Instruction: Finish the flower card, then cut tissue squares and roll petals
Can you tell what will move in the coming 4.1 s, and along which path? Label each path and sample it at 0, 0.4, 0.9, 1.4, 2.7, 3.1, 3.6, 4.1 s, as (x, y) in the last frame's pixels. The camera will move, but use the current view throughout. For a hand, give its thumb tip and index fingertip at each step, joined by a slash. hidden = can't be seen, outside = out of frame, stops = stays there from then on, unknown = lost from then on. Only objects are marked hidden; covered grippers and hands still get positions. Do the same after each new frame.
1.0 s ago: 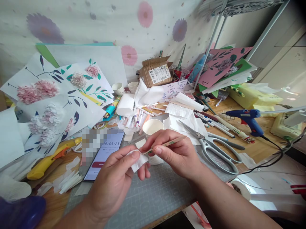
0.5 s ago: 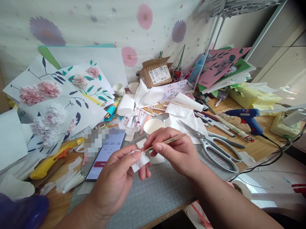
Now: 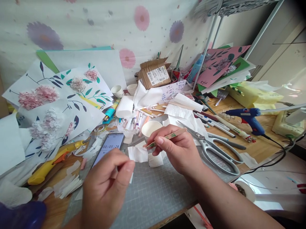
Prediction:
thin metal tweezers: (163, 139) (162, 136) (186, 116) (171, 133) (166, 147) stops
white tissue square: (138, 153) (142, 150) (142, 131) (141, 153) (135, 157) stops
left hand: (135, 159)/(135, 168) (138, 151)/(139, 158) (145, 131)/(141, 140) (147, 149)/(144, 141) (138, 149)/(135, 162) (138, 149)/(137, 161) stops
right hand: (155, 139)/(154, 144) (157, 133)/(156, 138) (180, 109)/(180, 115) (164, 130)/(161, 137) (154, 151)/(156, 156) stops

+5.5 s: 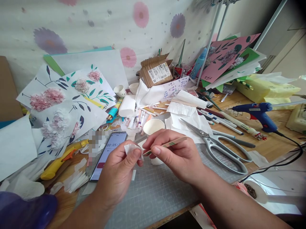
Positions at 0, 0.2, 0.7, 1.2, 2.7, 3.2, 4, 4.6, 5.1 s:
thin metal tweezers: (165, 146) (165, 145) (163, 144) (163, 140) (162, 138) (158, 144) (177, 121) (160, 137) (172, 122)
white tissue square: (134, 151) (134, 151) (140, 149) (144, 147) (137, 142) (134, 141) (139, 141) (141, 141) hidden
left hand: (138, 146)/(139, 160) (138, 145)/(139, 158) (136, 150)/(137, 151) (138, 149)/(139, 153) (136, 142)/(136, 148) (138, 143)/(137, 151) (134, 143)/(133, 148) (137, 144)/(138, 149) (151, 156)/(153, 148)
right hand: (151, 150)/(154, 156) (152, 150)/(153, 156) (150, 147)/(150, 153) (150, 142)/(150, 148) (152, 138)/(152, 141) (144, 149)/(145, 153) (167, 119)/(165, 122) (149, 141)/(151, 144) (163, 121)/(164, 126)

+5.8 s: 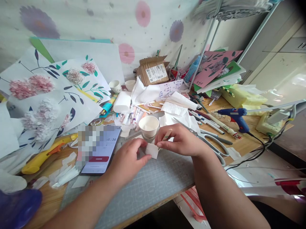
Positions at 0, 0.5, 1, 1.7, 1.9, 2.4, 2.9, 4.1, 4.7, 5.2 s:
thin metal tweezers: (165, 137) (162, 143) (164, 140) (159, 147) (159, 147) (161, 135) (165, 136) (163, 141) (164, 139) (167, 138)
white tissue square: (152, 151) (154, 156) (154, 155) (146, 158) (145, 157) (146, 150) (135, 146) (133, 148) (132, 144) (133, 144)
left hand: (149, 154)/(148, 147) (151, 154)/(149, 156) (151, 152)/(149, 151) (147, 146)/(145, 153) (145, 144)/(143, 152) (145, 148)/(147, 144) (139, 141)/(138, 148) (142, 147)/(139, 147) (141, 143)/(141, 150) (141, 143)/(143, 148)
right hand: (156, 145)/(160, 149) (156, 153)/(157, 156) (156, 152)/(159, 153) (153, 156)/(155, 156) (154, 156)/(155, 156) (152, 141)/(153, 142) (155, 142)/(155, 143) (153, 150)/(153, 150) (158, 146)/(157, 145) (157, 146)/(155, 147)

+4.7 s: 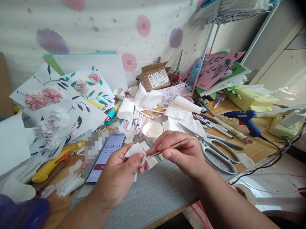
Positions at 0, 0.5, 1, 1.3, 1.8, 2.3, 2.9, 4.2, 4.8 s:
thin metal tweezers: (169, 148) (171, 147) (171, 146) (171, 146) (170, 146) (171, 145) (167, 144) (159, 144) (163, 145)
white tissue square: (136, 153) (137, 153) (137, 153) (137, 153) (137, 153) (139, 149) (145, 143) (144, 147) (144, 148)
white tissue square: hidden hidden hidden hidden hidden hidden hidden (152, 162) (152, 176)
left hand: (145, 152)/(146, 158) (145, 151)/(148, 157) (147, 153)/(148, 154) (146, 154)/(146, 159) (146, 153)/(145, 157) (146, 151)/(139, 151) (142, 146)/(138, 151) (142, 148)/(139, 154) (146, 151)/(144, 156)
right hand: (162, 156)/(161, 155) (161, 155)/(160, 156) (161, 152)/(161, 154) (160, 153)/(161, 156) (159, 152)/(160, 155) (159, 152)/(159, 157) (154, 149)/(154, 152) (153, 147)/(156, 152) (150, 149)/(149, 152)

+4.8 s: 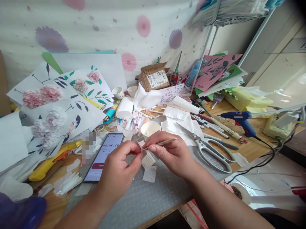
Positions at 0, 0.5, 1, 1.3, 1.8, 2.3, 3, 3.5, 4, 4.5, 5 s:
thin metal tweezers: (160, 144) (174, 125) (171, 128) (165, 140) (166, 145) (167, 145) (164, 147) (160, 152) (166, 137) (166, 127) (164, 143)
white tissue square: (142, 147) (138, 146) (135, 151) (139, 153) (139, 155) (139, 155) (141, 153) (141, 149) (142, 147) (133, 151) (137, 153)
left hand: (144, 150)/(141, 155) (134, 144)/(130, 153) (134, 147)/(131, 157) (143, 155)/(135, 156) (145, 157)/(134, 157) (144, 158)/(134, 157) (147, 159)/(137, 161) (142, 150)/(137, 161) (138, 150)/(135, 160) (132, 155)/(129, 163) (138, 155)/(134, 164)
right hand: (147, 148)/(146, 151) (164, 124)/(162, 127) (160, 128)/(158, 131) (158, 145)/(155, 145) (157, 154)/(153, 153) (156, 154)/(153, 156) (151, 154)/(152, 158) (146, 158)/(144, 160) (154, 138)/(153, 142) (159, 126)/(158, 129) (155, 149)/(152, 150)

